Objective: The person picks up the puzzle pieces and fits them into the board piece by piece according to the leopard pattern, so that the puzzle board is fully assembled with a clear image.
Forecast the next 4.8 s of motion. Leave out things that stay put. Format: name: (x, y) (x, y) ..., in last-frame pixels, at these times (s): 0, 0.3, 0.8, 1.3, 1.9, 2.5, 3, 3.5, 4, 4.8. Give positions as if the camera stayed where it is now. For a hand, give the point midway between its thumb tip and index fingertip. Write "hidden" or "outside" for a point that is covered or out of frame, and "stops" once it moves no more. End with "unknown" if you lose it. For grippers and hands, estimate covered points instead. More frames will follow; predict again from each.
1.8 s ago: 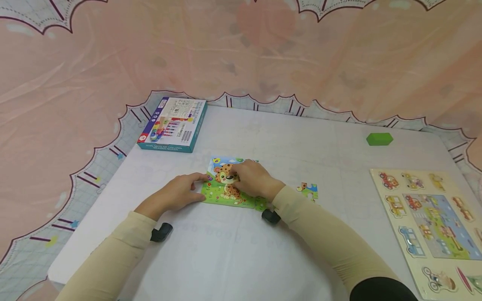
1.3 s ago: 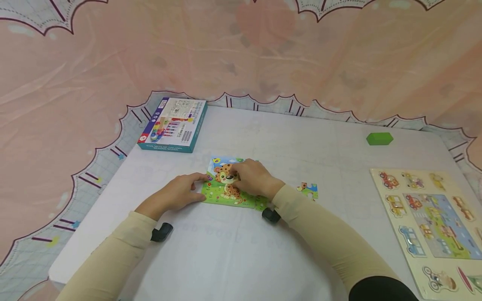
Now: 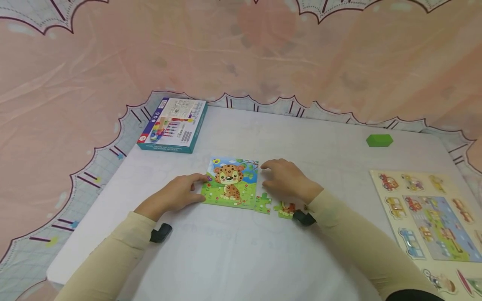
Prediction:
blue and green puzzle piece: hidden hidden hidden hidden (308, 190) (306, 189) (300, 186) (293, 184) stops
right hand: (257, 175) (267, 175) (281, 179) (291, 184) (301, 187) (300, 184) (295, 182) (288, 180) (292, 183) (293, 181)

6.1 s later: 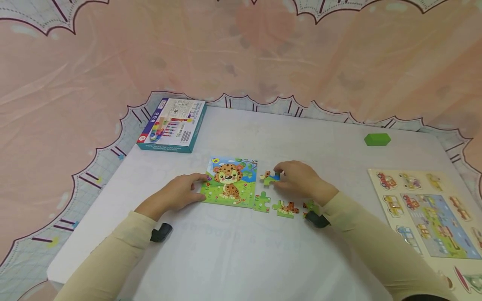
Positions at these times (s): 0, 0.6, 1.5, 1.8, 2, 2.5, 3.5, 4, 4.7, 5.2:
blue and green puzzle piece: (270, 177) (257, 179) (248, 179) stops
right hand: (269, 178) (256, 179) (248, 182) (246, 181) (245, 181) (243, 181) (241, 180) (241, 181) stops

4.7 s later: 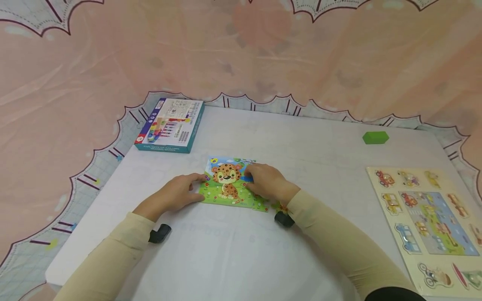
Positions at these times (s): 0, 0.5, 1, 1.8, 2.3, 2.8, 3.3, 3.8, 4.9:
green grass corner puzzle piece: (260, 204) (260, 204) (259, 201) (259, 200) (259, 200) (259, 199) (263, 196) (264, 195) (251, 193)
right hand: (240, 181) (242, 183) (250, 195) (254, 198) (254, 199) (255, 197) (258, 194) (259, 193) (247, 192)

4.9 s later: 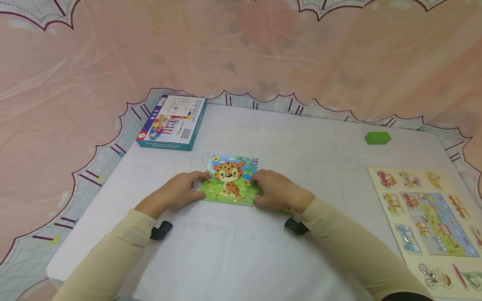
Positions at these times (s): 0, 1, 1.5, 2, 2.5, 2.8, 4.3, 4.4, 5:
green grass corner puzzle piece: (253, 191) (237, 192) (225, 192) (215, 191) stops
right hand: (249, 190) (233, 191) (224, 190) (217, 189) (214, 186) (216, 188) (211, 187) stops

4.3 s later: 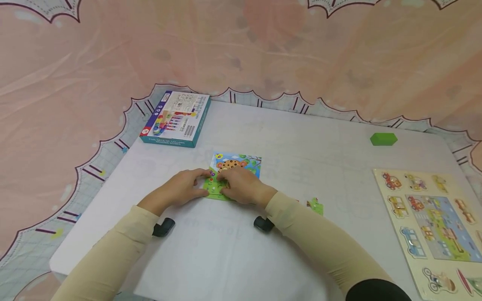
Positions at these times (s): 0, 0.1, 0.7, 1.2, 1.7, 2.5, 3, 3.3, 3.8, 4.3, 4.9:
leopard body puzzle piece: hidden hidden hidden hidden hidden (285, 205) (287, 204) (286, 202) (286, 193) stops
right hand: (215, 186) (215, 186) (215, 188) (216, 189) (237, 187) (275, 196) (283, 201) (283, 199) (282, 196) (283, 193) (285, 190)

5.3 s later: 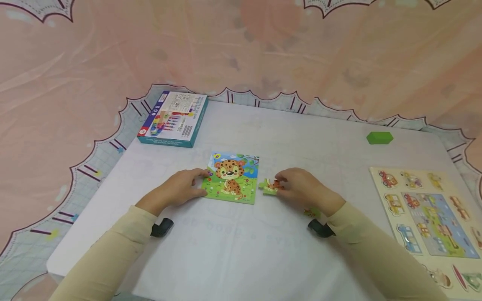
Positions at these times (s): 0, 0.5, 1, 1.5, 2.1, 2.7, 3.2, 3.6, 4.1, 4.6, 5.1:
leopard body puzzle piece: (271, 186) (259, 187) (247, 188) (238, 188) (234, 187) (231, 186) (229, 186) stops
right hand: (271, 186) (258, 186) (246, 187) (239, 188) (236, 190) (232, 190) (229, 189) stops

